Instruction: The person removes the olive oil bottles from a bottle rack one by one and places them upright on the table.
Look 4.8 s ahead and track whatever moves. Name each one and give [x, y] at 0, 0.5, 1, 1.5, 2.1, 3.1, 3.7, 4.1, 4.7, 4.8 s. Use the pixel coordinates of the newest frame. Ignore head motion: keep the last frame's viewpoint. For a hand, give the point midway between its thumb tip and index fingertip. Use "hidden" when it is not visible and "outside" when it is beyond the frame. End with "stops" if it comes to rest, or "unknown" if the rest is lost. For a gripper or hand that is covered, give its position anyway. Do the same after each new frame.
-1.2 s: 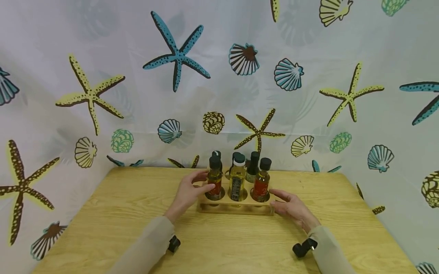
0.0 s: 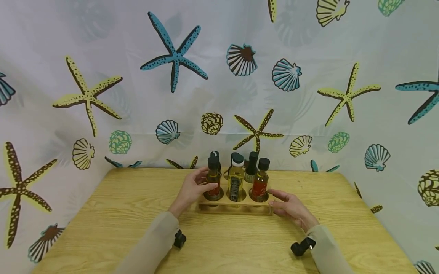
olive oil bottle with red label: [213, 182] [213, 182] [213, 181] [209, 175] [191, 161] [172, 162] [165, 163] [162, 164] [158, 162] [158, 162]
left hand: [204, 171] [206, 172] [206, 172] [202, 166] [185, 152] [167, 153] [162, 153] [159, 153] [156, 152] [155, 152]

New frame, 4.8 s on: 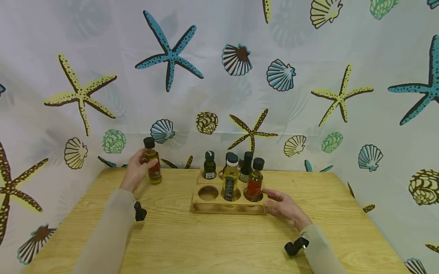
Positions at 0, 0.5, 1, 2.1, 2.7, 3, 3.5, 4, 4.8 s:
left hand: [150, 152] [150, 153] [147, 153] [143, 150] [140, 152] [147, 156] [159, 161] [170, 163] [184, 166]

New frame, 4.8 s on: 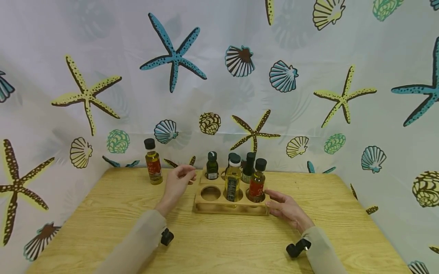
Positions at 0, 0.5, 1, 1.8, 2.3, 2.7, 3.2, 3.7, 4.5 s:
left hand: [187, 166] [197, 169] [209, 172] [218, 171] [220, 170] [221, 169] [221, 169] [221, 169] [219, 163]

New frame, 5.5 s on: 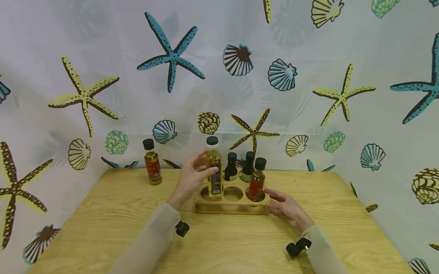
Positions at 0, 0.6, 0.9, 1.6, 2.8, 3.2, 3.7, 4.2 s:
square olive oil bottle with dark label: [215, 168] [204, 164] [195, 161] [182, 165] [178, 162] [179, 161] stops
left hand: [203, 156] [194, 152] [185, 149] [175, 153] [169, 153] [169, 150] stops

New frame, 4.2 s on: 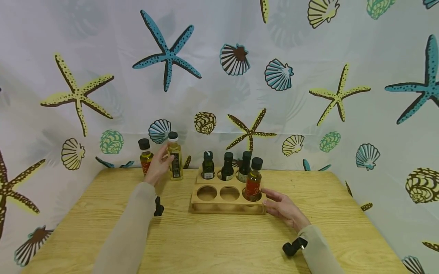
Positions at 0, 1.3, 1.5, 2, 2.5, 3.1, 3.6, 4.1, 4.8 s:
left hand: [165, 147] [171, 151] [175, 153] [192, 161] [203, 167] [217, 168] [224, 168] [232, 169] [239, 170]

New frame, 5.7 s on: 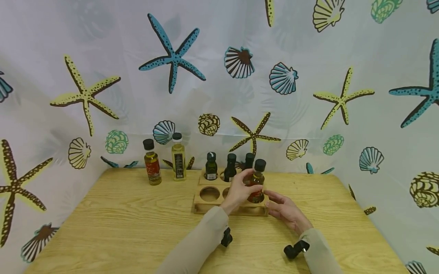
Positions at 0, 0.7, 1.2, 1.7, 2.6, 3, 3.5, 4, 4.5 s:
olive oil bottle with red label: [257, 182] [256, 178] [249, 173] [235, 171] [211, 173] [198, 170] [188, 169] [180, 172] [167, 175]
left hand: [245, 173] [244, 168] [237, 162] [225, 160] [202, 160] [191, 158] [181, 158] [175, 161] [163, 165]

